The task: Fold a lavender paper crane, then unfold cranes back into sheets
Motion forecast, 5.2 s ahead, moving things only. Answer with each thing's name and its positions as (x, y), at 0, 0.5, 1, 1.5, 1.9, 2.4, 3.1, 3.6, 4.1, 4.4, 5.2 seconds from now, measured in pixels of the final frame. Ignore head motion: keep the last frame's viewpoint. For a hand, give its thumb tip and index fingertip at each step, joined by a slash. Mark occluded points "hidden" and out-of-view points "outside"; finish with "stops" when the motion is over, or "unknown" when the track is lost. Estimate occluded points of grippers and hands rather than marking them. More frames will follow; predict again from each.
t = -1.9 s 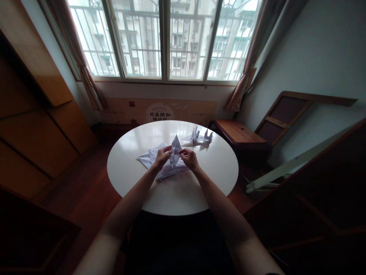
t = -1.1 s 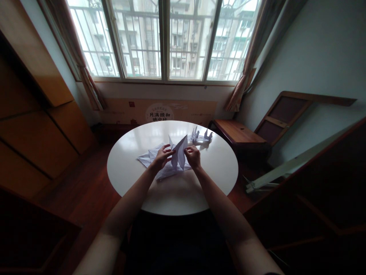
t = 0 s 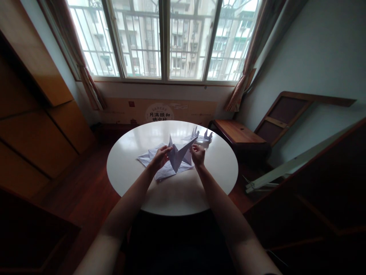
lavender paper crane: (177, 154) (177, 154) (177, 154) (176, 153) (174, 151) (175, 153) (176, 150) (177, 159) (180, 157) (179, 156) (182, 161)
left hand: (173, 148)/(170, 150) (174, 148)/(172, 148) (171, 146)/(171, 147) (171, 148)/(171, 147) (163, 142)/(163, 141) (165, 143)/(164, 144) (161, 142)/(159, 142) (171, 151)/(171, 150) (169, 150)/(168, 144) (169, 148)/(168, 143) (173, 154)/(173, 150)
right hand: (190, 145)/(191, 146) (180, 148)/(182, 149) (184, 150)/(185, 154) (185, 150)/(189, 154) (186, 150)/(187, 146) (185, 154)/(185, 145) (198, 141)/(187, 141) (185, 149)/(186, 142) unknown

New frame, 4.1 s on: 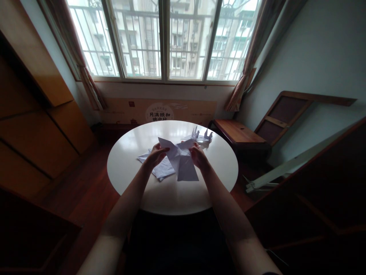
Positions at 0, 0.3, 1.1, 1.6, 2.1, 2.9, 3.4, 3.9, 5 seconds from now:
lavender paper crane: (181, 157) (180, 156) (182, 161) (180, 162) (180, 160) (177, 153) (173, 151) (169, 155) (172, 162)
left hand: (170, 149)/(168, 144) (169, 148)/(168, 143) (173, 154)/(173, 150) (171, 149)/(172, 149) (171, 148)/(169, 147) (167, 145)/(162, 147) (157, 140)/(155, 144) (153, 144)/(151, 139) (171, 153)/(171, 152)

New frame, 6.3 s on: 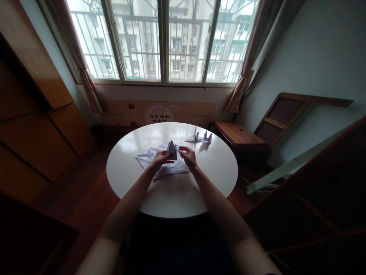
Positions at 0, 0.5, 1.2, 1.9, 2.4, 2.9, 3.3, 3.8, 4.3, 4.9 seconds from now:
lavender paper crane: (172, 151) (174, 149) (174, 149) (171, 148) (174, 151) (156, 149) (165, 152) (172, 155) (175, 153) (176, 152)
left hand: (174, 154)/(174, 153) (173, 149)/(172, 153) (173, 151)/(172, 151) (169, 148)/(168, 150) (173, 149)/(173, 152) (156, 143)/(157, 147) (165, 145)/(160, 146) (170, 147)/(170, 150) (174, 152)/(173, 152) (179, 157)/(175, 156)
right hand: (179, 150)/(178, 149) (174, 152)/(175, 153) (176, 152)/(178, 150) (173, 157)/(174, 156) (181, 151)/(180, 144) (168, 164)/(169, 163) (171, 155)/(174, 162) (173, 154)/(176, 153) (177, 150)/(179, 150) (177, 151)/(178, 151)

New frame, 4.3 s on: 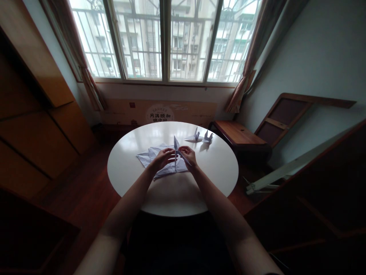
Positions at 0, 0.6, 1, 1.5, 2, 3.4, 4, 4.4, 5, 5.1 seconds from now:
lavender paper crane: (176, 152) (177, 151) (176, 150) (178, 152) (184, 151) (176, 151) (174, 151) (174, 152) stops
left hand: (175, 151)/(174, 152) (179, 156)/(176, 155) (177, 153)/(176, 154) (180, 157)/(177, 157) (182, 164)/(179, 164) (174, 150)/(170, 146) (172, 147)/(170, 148) (172, 146)/(170, 148) (174, 149)/(172, 147) (174, 149)/(172, 148)
right hand: (178, 150)/(180, 149) (178, 150)/(179, 150) (177, 149)/(178, 154) (178, 149)/(180, 154) (186, 145)/(187, 150) (176, 150)/(178, 151) (175, 151)/(175, 149) (178, 150)/(177, 145) stops

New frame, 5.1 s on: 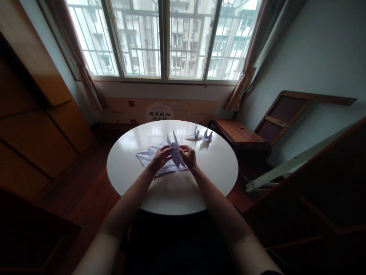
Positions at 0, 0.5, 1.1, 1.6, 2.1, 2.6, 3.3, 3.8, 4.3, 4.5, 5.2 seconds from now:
left hand: (173, 148)/(172, 147) (175, 150)/(171, 148) (174, 149)/(169, 149) (175, 148)/(173, 146) (174, 149)/(171, 147) (171, 147)/(172, 145) (174, 150)/(173, 148) (170, 146)/(168, 147) (171, 146)/(171, 145) (169, 143)/(168, 143) (163, 141)/(164, 142)
right hand: (179, 148)/(178, 148) (182, 146)/(182, 146) (192, 142)/(191, 142) (189, 144)/(191, 145) (175, 150)/(176, 147) (177, 148)/(179, 145) (177, 148)/(179, 144) (181, 146)/(183, 144) (178, 149)/(182, 146) (179, 148)/(184, 147) (183, 145)/(182, 147)

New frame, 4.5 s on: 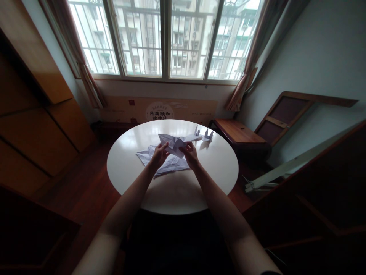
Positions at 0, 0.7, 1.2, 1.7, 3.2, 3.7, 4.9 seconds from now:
lavender paper crane: (176, 145) (175, 148) (175, 149) (174, 151) (173, 152) (172, 151) (171, 148)

